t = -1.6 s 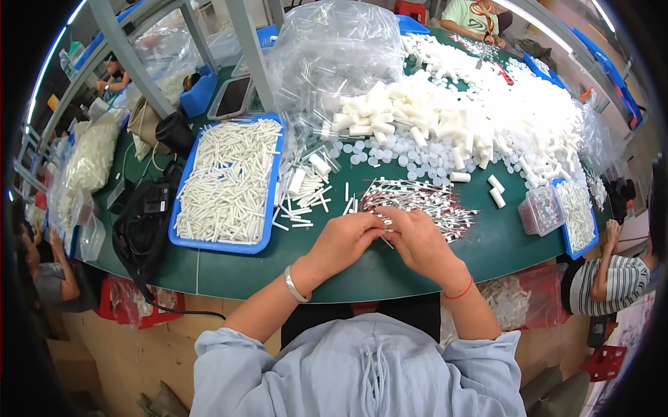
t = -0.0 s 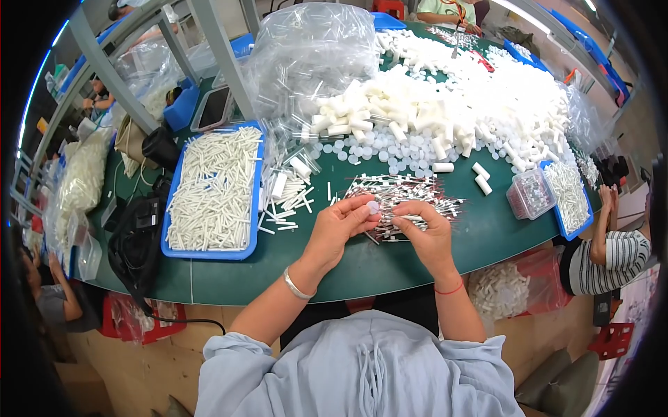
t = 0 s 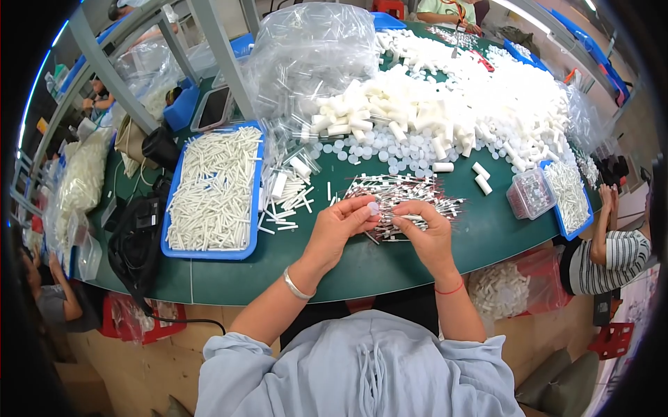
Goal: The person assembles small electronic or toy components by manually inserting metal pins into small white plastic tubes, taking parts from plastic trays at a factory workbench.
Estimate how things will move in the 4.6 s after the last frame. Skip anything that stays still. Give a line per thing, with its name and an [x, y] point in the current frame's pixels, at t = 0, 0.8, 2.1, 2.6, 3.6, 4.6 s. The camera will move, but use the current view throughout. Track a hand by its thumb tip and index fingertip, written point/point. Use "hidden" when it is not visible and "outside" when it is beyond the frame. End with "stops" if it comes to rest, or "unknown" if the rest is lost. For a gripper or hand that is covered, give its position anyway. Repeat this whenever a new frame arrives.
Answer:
thin white tube: [412, 217] [420, 209] hidden [385, 236] hidden hidden
translucent round cap: [374, 207] [399, 207] hidden hidden hidden hidden
thick white cylinder: hidden hidden [388, 223] [372, 239] [389, 219] [389, 239]
left hand: [367, 209]/[371, 199] [397, 212]/[395, 203] [385, 214]/[395, 211] [370, 235]/[377, 233] [297, 143]/[295, 134] [382, 242]/[380, 231]
right hand: [397, 221]/[399, 212] [405, 211]/[404, 207] [406, 218]/[408, 209] [390, 237]/[389, 229] [392, 226]/[392, 212] [401, 248]/[395, 233]

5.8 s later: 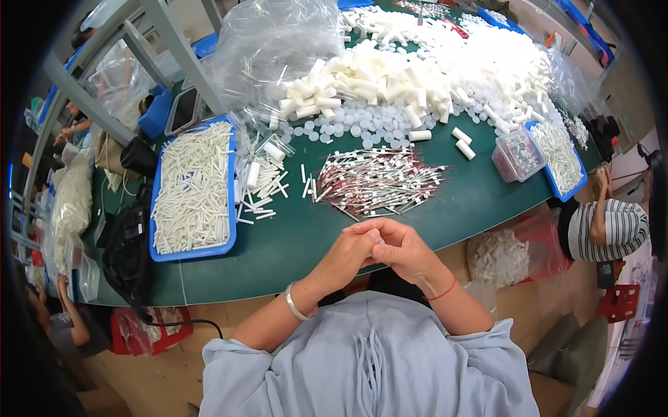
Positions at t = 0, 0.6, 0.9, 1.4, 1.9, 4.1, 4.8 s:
thick white cylinder: hidden [375, 249] [394, 260] [465, 316] hidden hidden hidden
clear plastic sleeve: hidden [375, 249] [394, 260] [465, 316] hidden hidden hidden
thin white tube: [303, 173] [303, 173] [303, 173] [303, 173] [303, 172] [348, 199] [412, 162]
metal pin with red wire: hidden hidden hidden hidden hidden [359, 203] [395, 166]
left hand: [375, 230]/[375, 252] [375, 221]/[382, 252] [394, 228]/[404, 257] [333, 192]/[326, 189] [308, 184]/[306, 182] [353, 214]/[352, 207] [329, 149]/[326, 142]
right hand: [372, 246]/[354, 228] [389, 242]/[372, 215] [393, 283]/[402, 239] [455, 326]/[470, 307] [443, 210]/[443, 203] [364, 212]/[350, 194] [397, 170]/[396, 165]

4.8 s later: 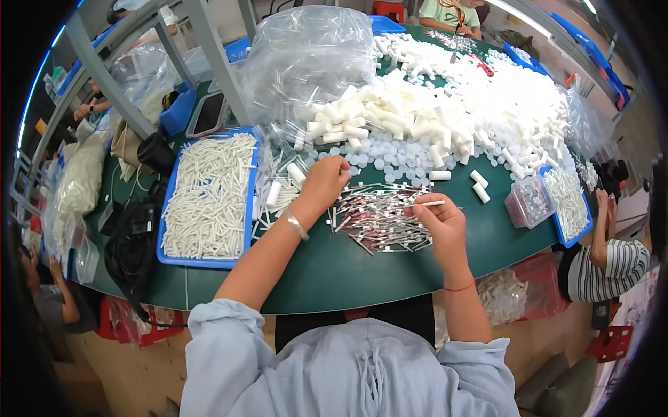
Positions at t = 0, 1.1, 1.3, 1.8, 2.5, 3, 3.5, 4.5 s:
thin white tube: [431, 203] [414, 233] [405, 235] [410, 219] [386, 237] [367, 249] hidden hidden
metal pin with red wire: [413, 205] [396, 230] [387, 234] [395, 219] [390, 217] hidden hidden hidden
translucent round cap: hidden [376, 229] [378, 233] [388, 220] [389, 219] hidden hidden hidden
thick white cylinder: [296, 174] [296, 174] [296, 174] [296, 174] [354, 203] [354, 245] [361, 247] [375, 251]
left hand: [349, 177]/[346, 169] [373, 237]/[377, 217] [376, 241]/[379, 228] [373, 220]/[375, 195] [355, 207]/[356, 193] [354, 234]/[367, 233] [361, 246]/[364, 218] [374, 252]/[372, 245]
right hand: [415, 209]/[415, 204] [399, 234]/[401, 228] [389, 238]/[391, 232] [397, 219]/[395, 216] [394, 218]/[391, 212] [375, 251]/[372, 241] [367, 258]/[356, 239] [386, 257]/[384, 242]

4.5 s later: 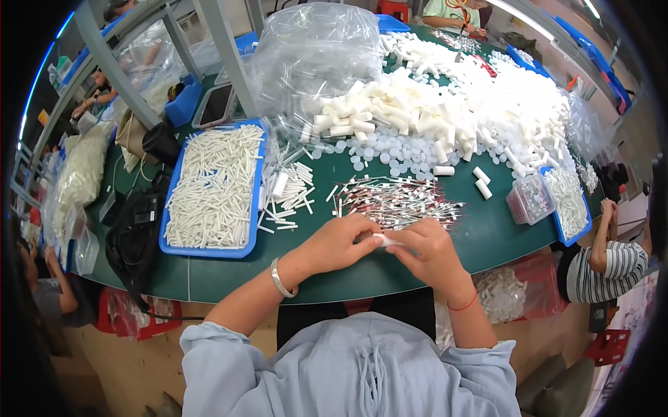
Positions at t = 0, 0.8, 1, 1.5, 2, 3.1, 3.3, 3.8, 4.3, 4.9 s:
thick white cylinder: [382, 241] [388, 269] [390, 277] [392, 285] [425, 310] hidden hidden hidden hidden hidden
clear plastic sleeve: [371, 241] [385, 269] [388, 276] [389, 284] [424, 309] hidden hidden hidden hidden hidden
thin white tube: hidden hidden hidden hidden hidden hidden [346, 216] [374, 229] [379, 244] [401, 210]
metal pin with red wire: hidden hidden hidden hidden hidden hidden [372, 172] [390, 212] [387, 243] [410, 203]
left hand: [380, 243]/[378, 236] [388, 257]/[382, 279] [386, 265]/[382, 285] [392, 261]/[397, 284] [427, 282]/[435, 308] [332, 213]/[332, 206] [339, 219]/[340, 213] [371, 234]/[376, 229] [376, 244]/[381, 247] [363, 168]/[367, 162]
right hand: [393, 248]/[391, 233] [386, 275]/[372, 250] [386, 280]/[371, 255] [402, 272]/[387, 248] [420, 322]/[436, 288] [371, 177]/[372, 178] [382, 173]/[383, 172] [394, 212]/[387, 205] [392, 235]/[384, 229] [412, 197]/[407, 196]

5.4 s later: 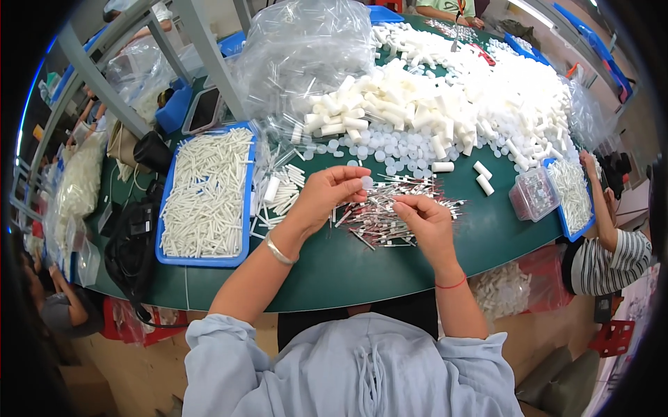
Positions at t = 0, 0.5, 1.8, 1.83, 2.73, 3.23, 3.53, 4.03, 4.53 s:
thin white tube: [413, 212] [417, 219] hidden hidden [427, 185] hidden hidden hidden hidden
metal pin with red wire: [396, 202] [399, 210] [388, 228] [389, 227] [416, 192] [384, 191] [383, 223] hidden hidden
translucent round cap: [366, 182] [373, 200] [386, 229] [388, 228] [415, 194] hidden hidden hidden hidden
thick white cylinder: hidden hidden hidden hidden hidden [372, 197] [367, 234] [374, 258] [384, 242]
left hand: [359, 181]/[364, 173] [365, 199]/[372, 189] [380, 230]/[382, 220] [382, 233]/[384, 222] [321, 127]/[316, 119] [377, 208]/[376, 195] [369, 224]/[373, 221] [376, 253]/[366, 234] [372, 253]/[377, 233]
right hand: [397, 206]/[395, 200] [401, 215]/[403, 208] [392, 230]/[393, 230] [392, 230]/[392, 233] [424, 184]/[424, 189] [384, 201]/[385, 193] [388, 228]/[388, 221] [381, 264]/[366, 241] [389, 253]/[388, 235]

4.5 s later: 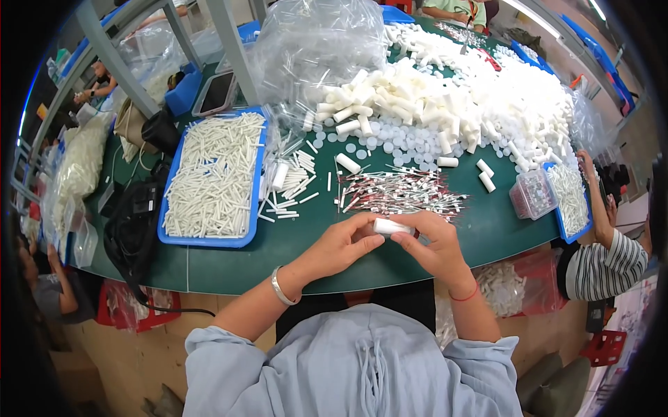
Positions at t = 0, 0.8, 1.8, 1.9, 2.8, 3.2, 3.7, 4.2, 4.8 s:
thick white cylinder: [391, 227] [403, 257] [396, 275] [397, 271] hidden hidden hidden hidden hidden
clear plastic sleeve: [374, 227] [403, 257] [396, 275] [397, 271] hidden hidden hidden hidden hidden
thin white tube: hidden hidden hidden hidden hidden [340, 201] [358, 212] [377, 223] [373, 222]
metal pin with red wire: hidden hidden hidden hidden hidden hidden [398, 194] [394, 208] [379, 220]
left hand: [380, 238]/[384, 220] [400, 243]/[394, 260] [399, 253]/[398, 281] [402, 245]/[405, 274] [311, 196]/[309, 191] [338, 207]/[339, 199] [359, 225]/[359, 220] [374, 227]/[376, 223] [373, 228]/[370, 228]
right hand: [397, 238]/[396, 220] [396, 269]/[395, 249] [407, 262]/[392, 243] [416, 277]/[415, 239] [461, 343]/[474, 331] [408, 205]/[411, 202] [396, 188]/[394, 192] [394, 211]/[391, 209] [382, 223]/[379, 221]

